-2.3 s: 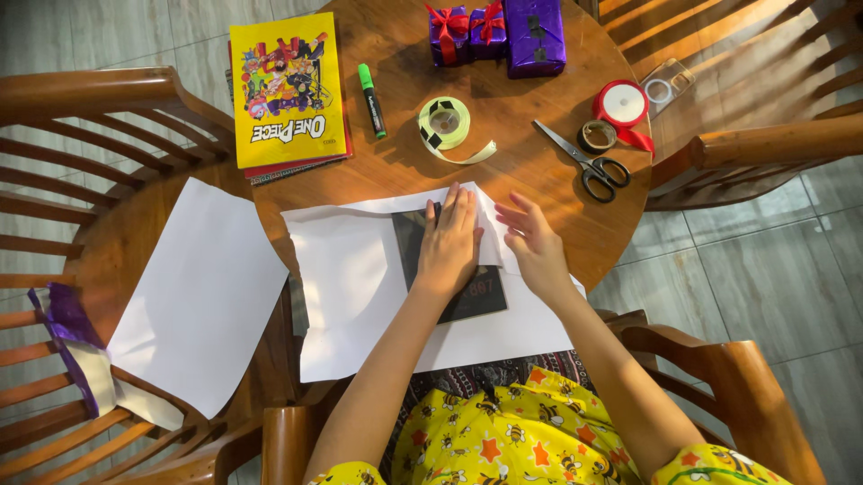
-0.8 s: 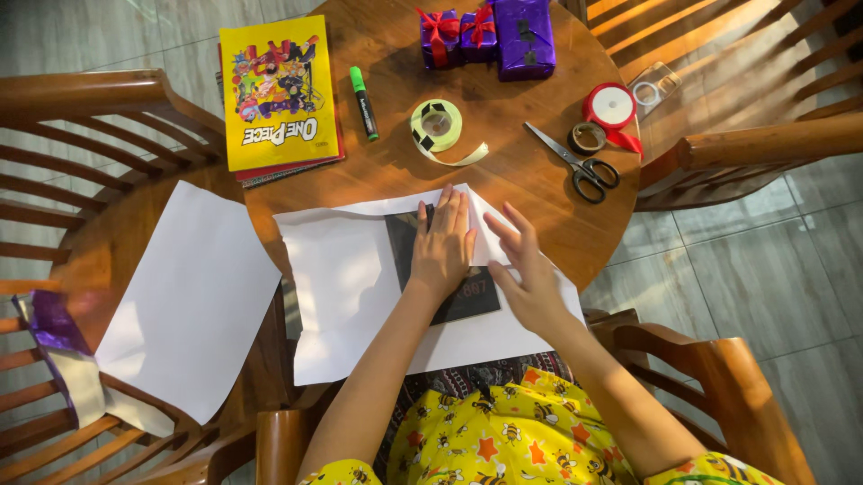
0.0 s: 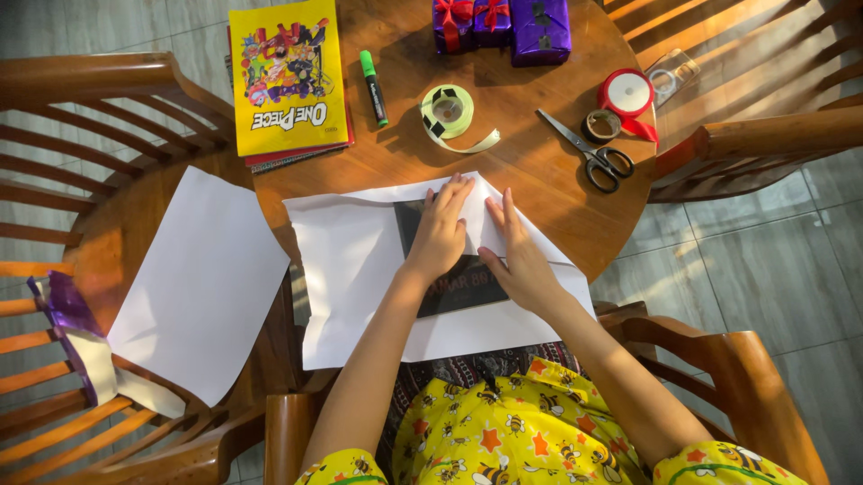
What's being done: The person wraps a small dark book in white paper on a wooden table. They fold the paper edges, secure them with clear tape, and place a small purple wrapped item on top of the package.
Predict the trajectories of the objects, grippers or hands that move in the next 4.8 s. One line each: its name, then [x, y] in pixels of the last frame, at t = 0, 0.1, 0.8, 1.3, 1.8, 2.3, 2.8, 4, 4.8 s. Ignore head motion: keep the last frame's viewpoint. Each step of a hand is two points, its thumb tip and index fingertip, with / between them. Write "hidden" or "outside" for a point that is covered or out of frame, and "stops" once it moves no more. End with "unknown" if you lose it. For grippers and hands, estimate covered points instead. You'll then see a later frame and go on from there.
left hand: [460, 221]/[472, 183] [464, 221]/[467, 175] [481, 230]/[476, 200] [478, 226]/[471, 191] [477, 225]/[481, 196] [474, 229]/[483, 204] [479, 223]/[486, 201] [479, 223]/[490, 201] [464, 221]/[456, 175]
right hand: [483, 253]/[511, 191] [478, 252]/[495, 198] [473, 266]/[507, 200] [500, 248]/[510, 192] [488, 252]/[509, 194] [497, 219]/[489, 186] [494, 235]/[501, 199] [502, 259]/[521, 203] [471, 223]/[461, 195]

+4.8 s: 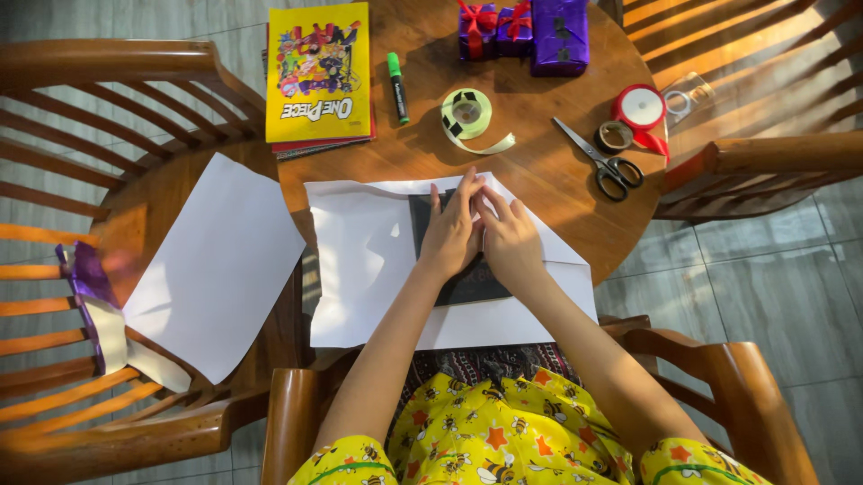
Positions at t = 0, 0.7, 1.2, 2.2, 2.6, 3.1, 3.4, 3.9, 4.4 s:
white wrapping paper: [448, 263] [440, 262] [452, 256] [458, 260] [454, 264] [459, 269] [465, 269] stops
left hand: [479, 222]/[474, 176] [457, 206]/[452, 176] [446, 214]/[424, 183] [351, 223]/[348, 201] [408, 184]/[415, 165] [405, 181]/[408, 184] [400, 189]/[406, 184] [413, 214]/[391, 197] [382, 230]/[365, 191]
right hand: [486, 224]/[479, 195] [468, 216]/[464, 191] [466, 219]/[438, 184] [454, 222]/[436, 188] [456, 228]/[437, 189] [454, 233]/[437, 191] [456, 228]/[436, 193] [442, 230]/[437, 191] [443, 230]/[439, 190]

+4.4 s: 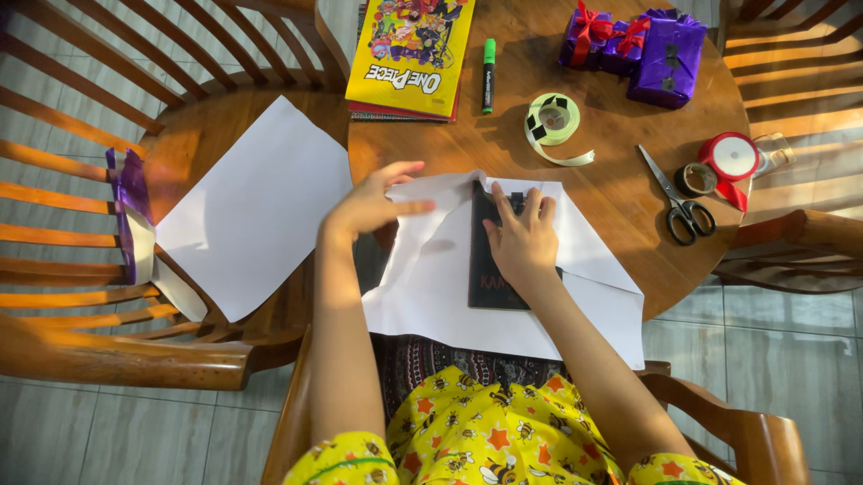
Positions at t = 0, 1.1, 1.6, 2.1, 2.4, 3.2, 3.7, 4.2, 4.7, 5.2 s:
white wrapping paper: [502, 269] [501, 275] [503, 273] [500, 274] [499, 274] [502, 274] [500, 270] [525, 263] [534, 263] [536, 262]
small dark book: [515, 248] [515, 248] [515, 248] [515, 248] [515, 248] [512, 248] [512, 244] [533, 239] [539, 239] [540, 236]
left hand: [432, 209]/[421, 167] [454, 270]/[462, 232] [482, 223]/[460, 202] [450, 211]/[470, 198] [458, 219]/[470, 194] [477, 221]/[471, 186] [461, 224]/[468, 190] [479, 207]/[480, 184] [475, 187]/[487, 179] [479, 192]/[488, 178]
right hand: [487, 225]/[495, 185] [504, 246]/[494, 186] [488, 225]/[495, 184] [486, 227]/[495, 187] [484, 227]/[495, 187] [486, 206]/[519, 203] [473, 226]/[497, 208] [484, 226]/[515, 199] [486, 232]/[514, 205] [494, 225]/[519, 203]

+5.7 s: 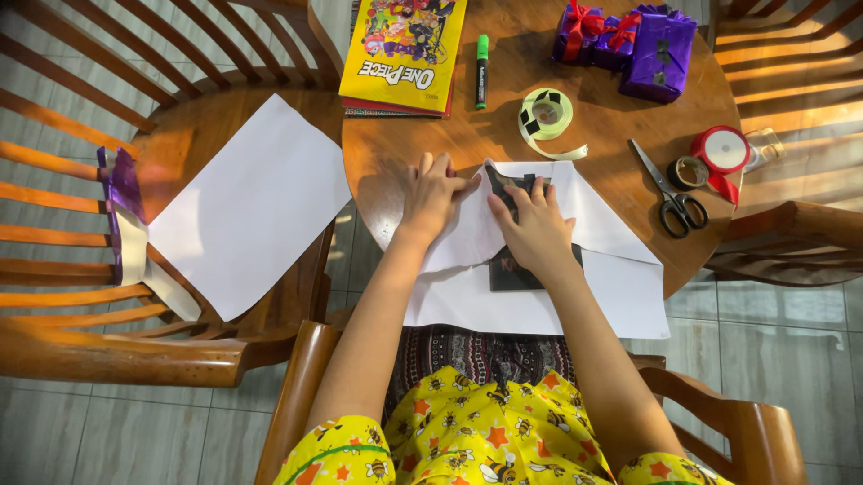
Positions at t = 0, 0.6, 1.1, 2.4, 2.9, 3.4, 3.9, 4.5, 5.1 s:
left hand: [475, 186]/[479, 189] [462, 198]/[467, 187] [443, 219]/[473, 189] [419, 251]/[443, 228] [410, 253]/[444, 224] [416, 257]/[443, 223] [411, 261]/[443, 222] [427, 248]/[435, 228] [407, 260]/[415, 241]
right hand: [491, 204]/[508, 186] [484, 224]/[511, 178] stops

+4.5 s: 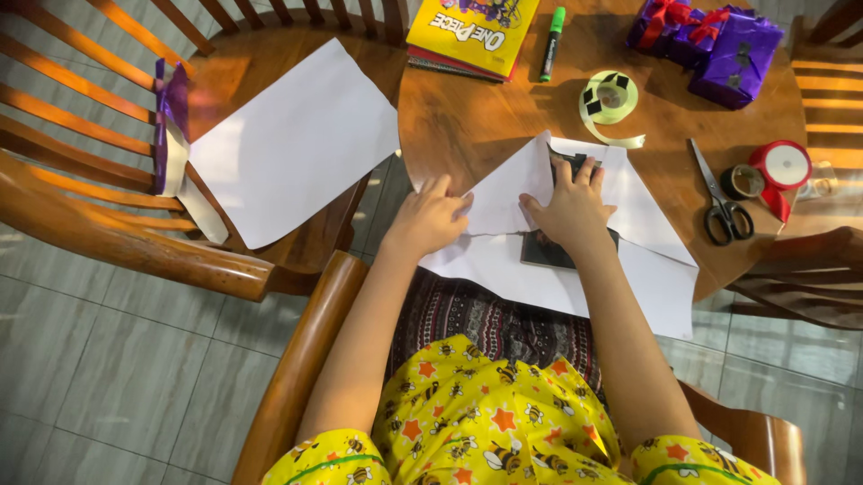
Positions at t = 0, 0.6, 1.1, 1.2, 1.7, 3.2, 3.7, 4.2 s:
left hand: [459, 217]/[470, 200] [438, 224]/[450, 207] [433, 230]/[444, 212] [429, 231]/[443, 214] [490, 242]/[476, 227] [528, 201]/[519, 165] [536, 184]/[537, 144] [540, 183]/[542, 143]
right hand: [521, 202]/[559, 159] [518, 202]/[557, 161] [519, 202]/[557, 161] [520, 203]/[557, 162] [520, 204]/[554, 162] [528, 187]/[552, 167] [556, 194]/[559, 160] [567, 189]/[557, 160]

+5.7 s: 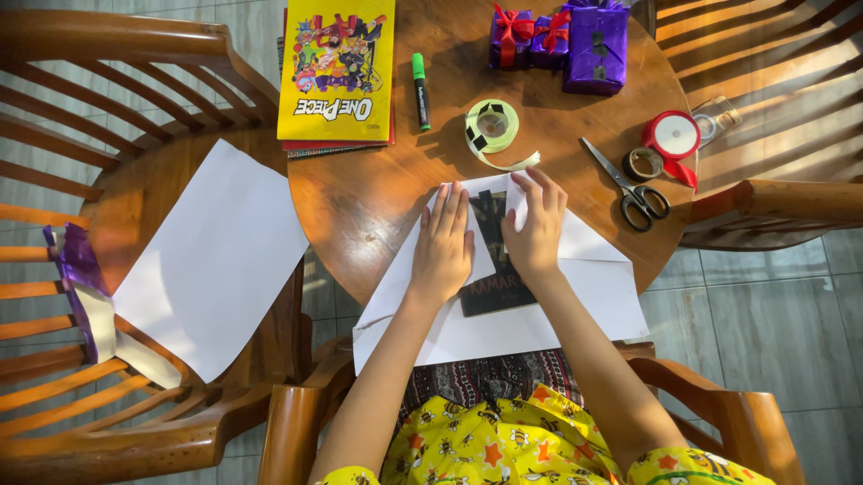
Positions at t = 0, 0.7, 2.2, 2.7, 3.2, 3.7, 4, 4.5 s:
left hand: [470, 234]/[462, 190] [477, 225]/[459, 189] [434, 203]/[429, 170] [432, 201]/[435, 185] [427, 202]/[436, 186] [408, 182]/[424, 177] [395, 193]/[418, 188] [411, 207]/[417, 191]
right hand: [516, 213]/[517, 176] [510, 214]/[495, 187] [453, 203]/[439, 181] [439, 210]/[450, 179] [441, 235]/[452, 185] [439, 228]/[438, 185] [433, 210]/[437, 182] [433, 209]/[434, 185]

